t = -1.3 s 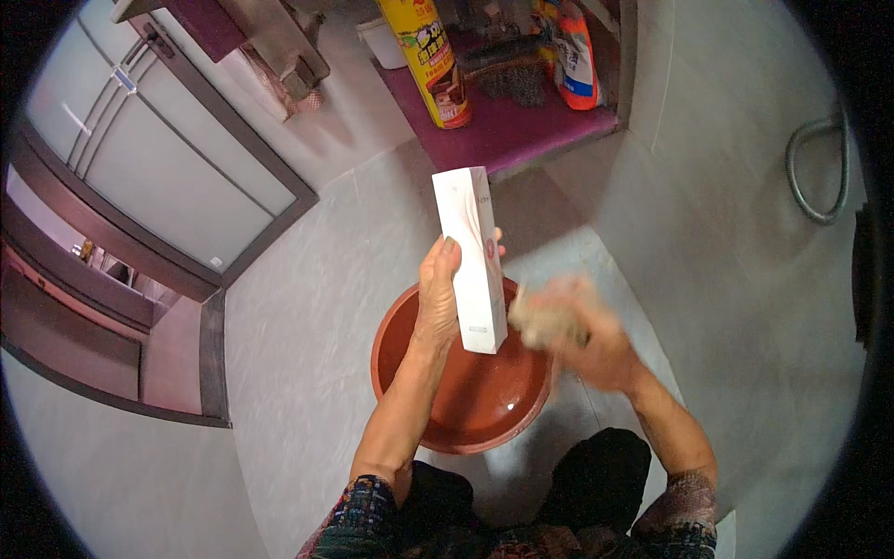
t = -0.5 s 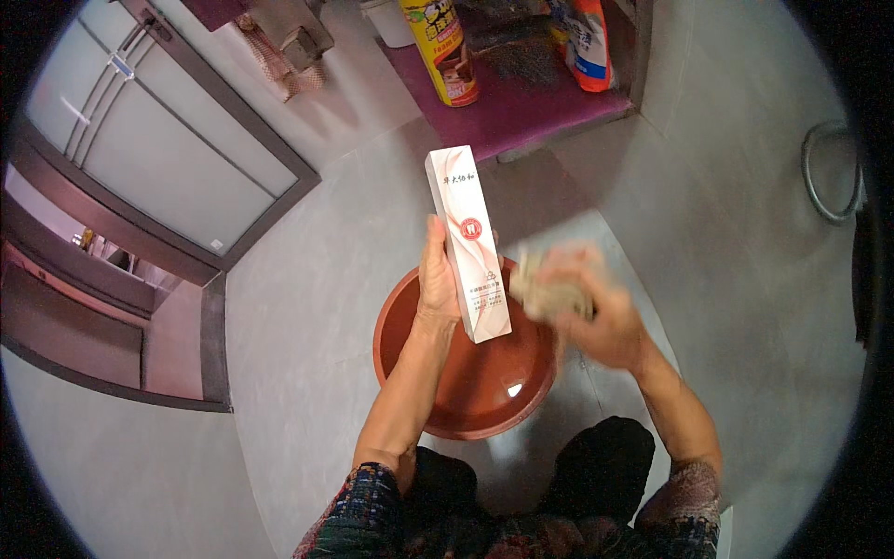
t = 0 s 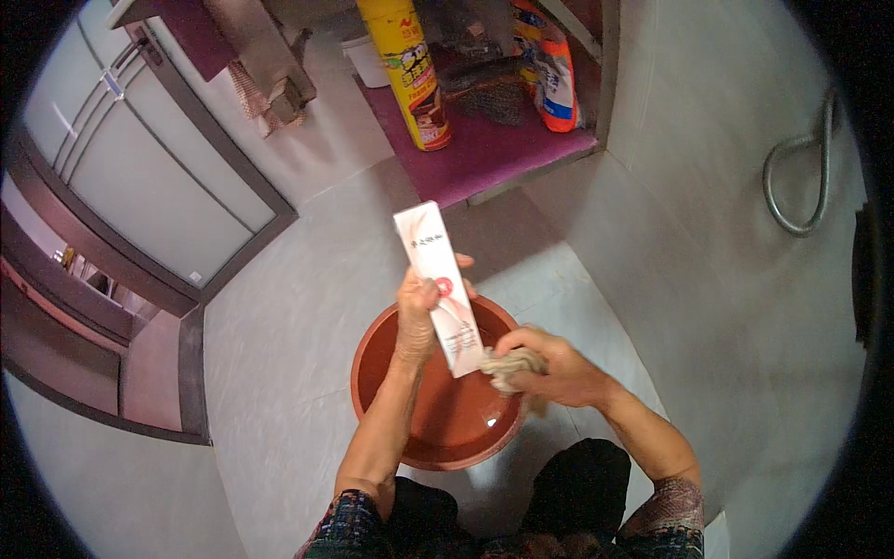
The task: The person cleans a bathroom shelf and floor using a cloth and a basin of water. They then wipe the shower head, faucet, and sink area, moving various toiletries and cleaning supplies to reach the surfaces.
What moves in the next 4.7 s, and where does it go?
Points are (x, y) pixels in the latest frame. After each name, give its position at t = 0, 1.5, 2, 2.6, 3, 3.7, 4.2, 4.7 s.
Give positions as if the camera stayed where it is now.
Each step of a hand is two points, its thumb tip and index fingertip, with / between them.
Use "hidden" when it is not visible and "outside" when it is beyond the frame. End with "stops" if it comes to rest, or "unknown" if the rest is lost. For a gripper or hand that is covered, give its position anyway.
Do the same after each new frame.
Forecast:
white and pink rectangular box: (439, 288) (480, 283) (445, 271) (378, 264) (372, 270) (361, 268) (366, 266) (372, 266)
beige cleaning cloth: (513, 368) (572, 272) (507, 360) (516, 145) (443, 173) (475, 162) (471, 187) (523, 141)
left hand: (438, 281)/(450, 255) (497, 314)/(489, 257) (469, 285)/(443, 229) (391, 265)/(371, 247) (384, 274)/(365, 258) (377, 274)/(357, 255) (384, 273)/(364, 254) (387, 271)/(371, 253)
right hand: (511, 376)/(502, 350) (567, 288)/(555, 254) (525, 334)/(501, 322) (499, 162)/(501, 149) (450, 195)/(433, 189) (474, 188)/(457, 155) (464, 174)/(457, 152) (515, 166)/(504, 134)

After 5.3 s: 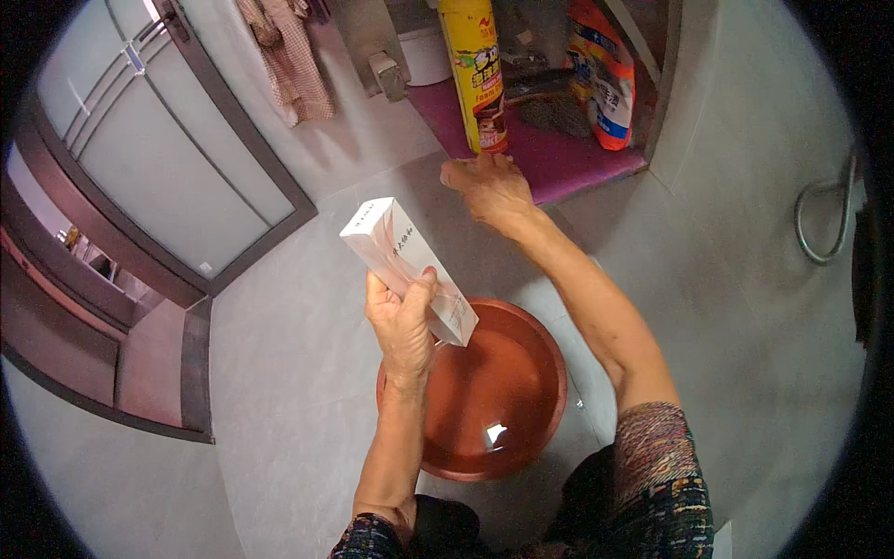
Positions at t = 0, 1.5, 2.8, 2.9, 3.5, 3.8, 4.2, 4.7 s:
white and pink rectangular box: (411, 270) (495, 272) (500, 280) (502, 279) (495, 277) (497, 281) (491, 282) (525, 155)
beige cleaning cloth: (464, 172) (643, 239) (644, 156) (651, 144) outside outside outside outside
left hand: (428, 275)/(408, 253) (501, 283)/(484, 256) (508, 290)/(491, 261) (508, 290)/(490, 260) (505, 289)/(483, 259) (503, 292)/(486, 260) (502, 290)/(480, 259) (555, 177)/(517, 141)
right hand: (475, 188)/(455, 171) (649, 261)/(640, 239) (650, 167)/(655, 154) (658, 141)/(661, 134) outside outside outside outside

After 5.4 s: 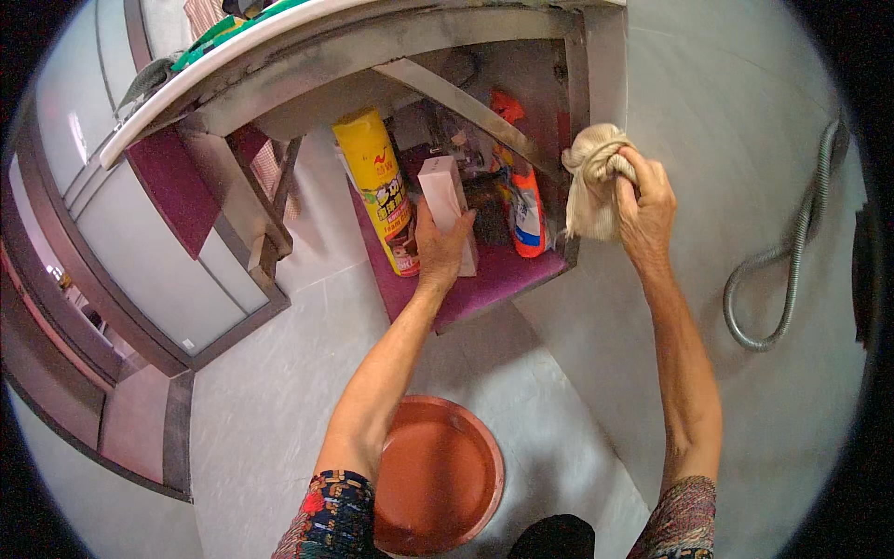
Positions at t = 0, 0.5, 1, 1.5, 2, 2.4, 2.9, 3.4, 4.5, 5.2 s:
beige cleaning cloth: (596, 179) (589, 157) (275, 129) (377, 61) (565, 35) (264, 153) (315, 265) (352, 318) (591, 328) (560, 305)
left hand: (472, 217)/(443, 189) (444, 283)/(359, 250) (270, 205)/(228, 175) (260, 202)/(260, 187) (253, 202)/(267, 192) (238, 210)/(245, 180) (264, 212)/(265, 188) (268, 199)/(247, 178) (244, 205)/(233, 187) (227, 224)/(219, 199)
right hand: (623, 174)/(622, 149) (609, 142)/(598, 125) (287, 121)/(284, 93) (402, 59)/(401, 35) (559, 33)/(562, 35) (287, 129)/(277, 101) (293, 254)/(301, 235) (340, 292)/(341, 274) (604, 356)/(591, 333) (579, 331)/(562, 309)

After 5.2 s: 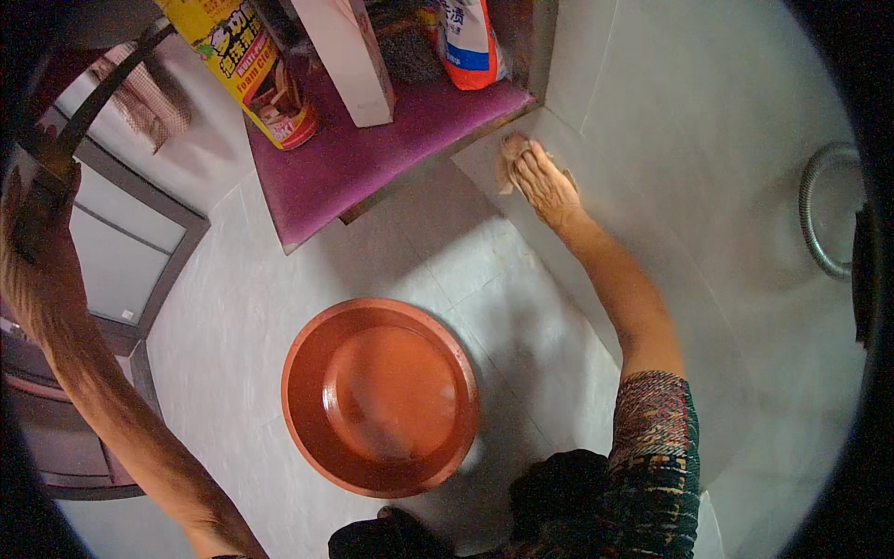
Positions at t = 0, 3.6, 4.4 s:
beige cleaning cloth: (514, 159) (500, 415) (621, 418)
right hand: (541, 191)/(517, 165) (510, 437)/(508, 423) (602, 430)/(619, 422)

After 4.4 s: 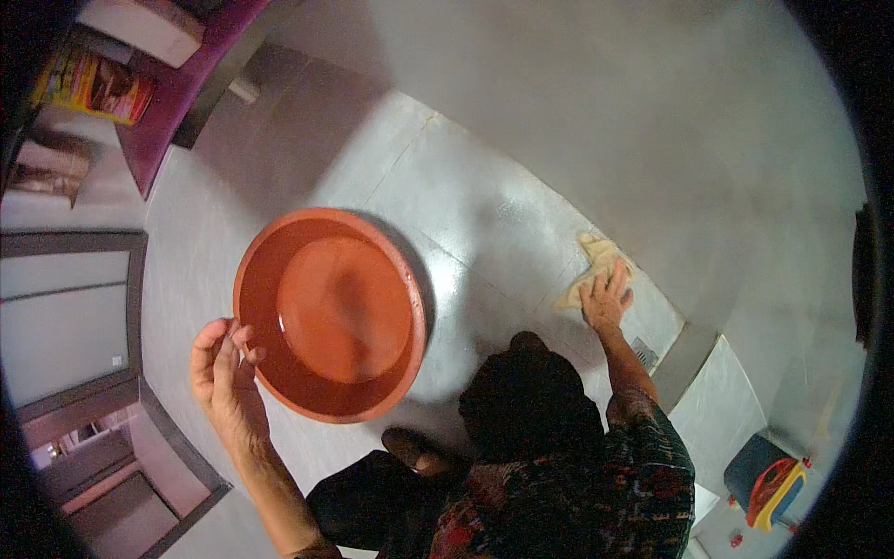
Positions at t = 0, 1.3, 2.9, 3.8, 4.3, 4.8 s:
beige cleaning cloth: (596, 267) (448, 312) (480, 187) (449, 240) (606, 302) (491, 247)
orange plastic basin: (330, 314) (326, 340) (296, 386) (316, 307) (396, 259) (415, 252)
left hand: (224, 343)/(221, 322) (319, 428)/(314, 409) (306, 455)/(293, 448) (317, 397)/(293, 380) (357, 350)/(330, 324) (356, 330)/(336, 324)
right hand: (581, 284)/(596, 271) (466, 329)/(453, 307) (490, 192)/(498, 169) (464, 252)/(463, 231) (604, 321)/(619, 309) (526, 262)/(509, 241)

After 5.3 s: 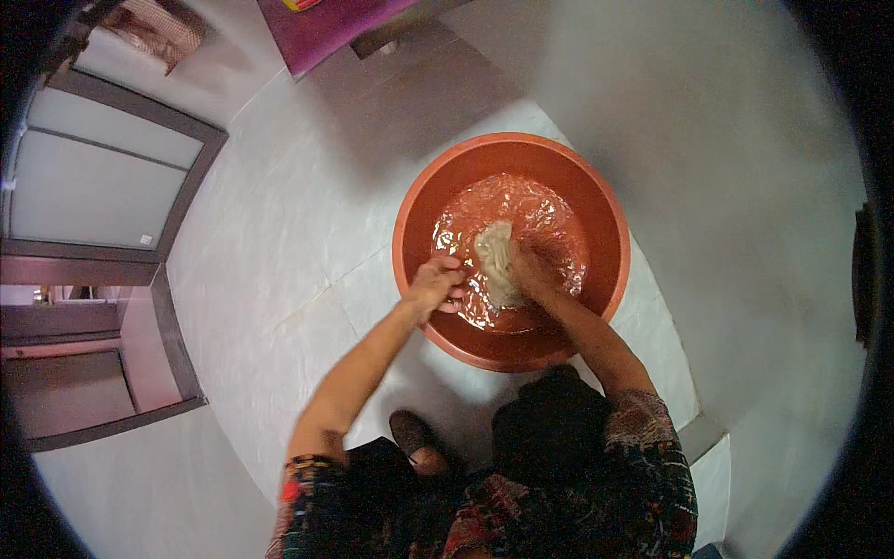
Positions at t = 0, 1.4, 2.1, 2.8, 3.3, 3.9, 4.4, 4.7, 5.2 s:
beige cleaning cloth: (499, 261) (506, 234) (477, 261) (523, 284) (523, 237) (503, 247) (534, 247) (531, 238) (513, 246)
left hand: (462, 275)/(459, 265) (446, 255)/(459, 263) (478, 249)/(496, 254) (511, 280)/(498, 253) (466, 257)/(455, 249) (506, 235)/(518, 232) (515, 231)/(530, 229) (501, 227)/(499, 238) (513, 235)/(520, 231)
right hand: (511, 263)/(514, 242) (519, 226)/(532, 210) (469, 258)/(477, 259) (529, 266)/(526, 254) (567, 217)/(575, 188) (471, 277)/(486, 276) (526, 213)/(529, 212) (551, 221)/(555, 207) (489, 238)/(497, 243)

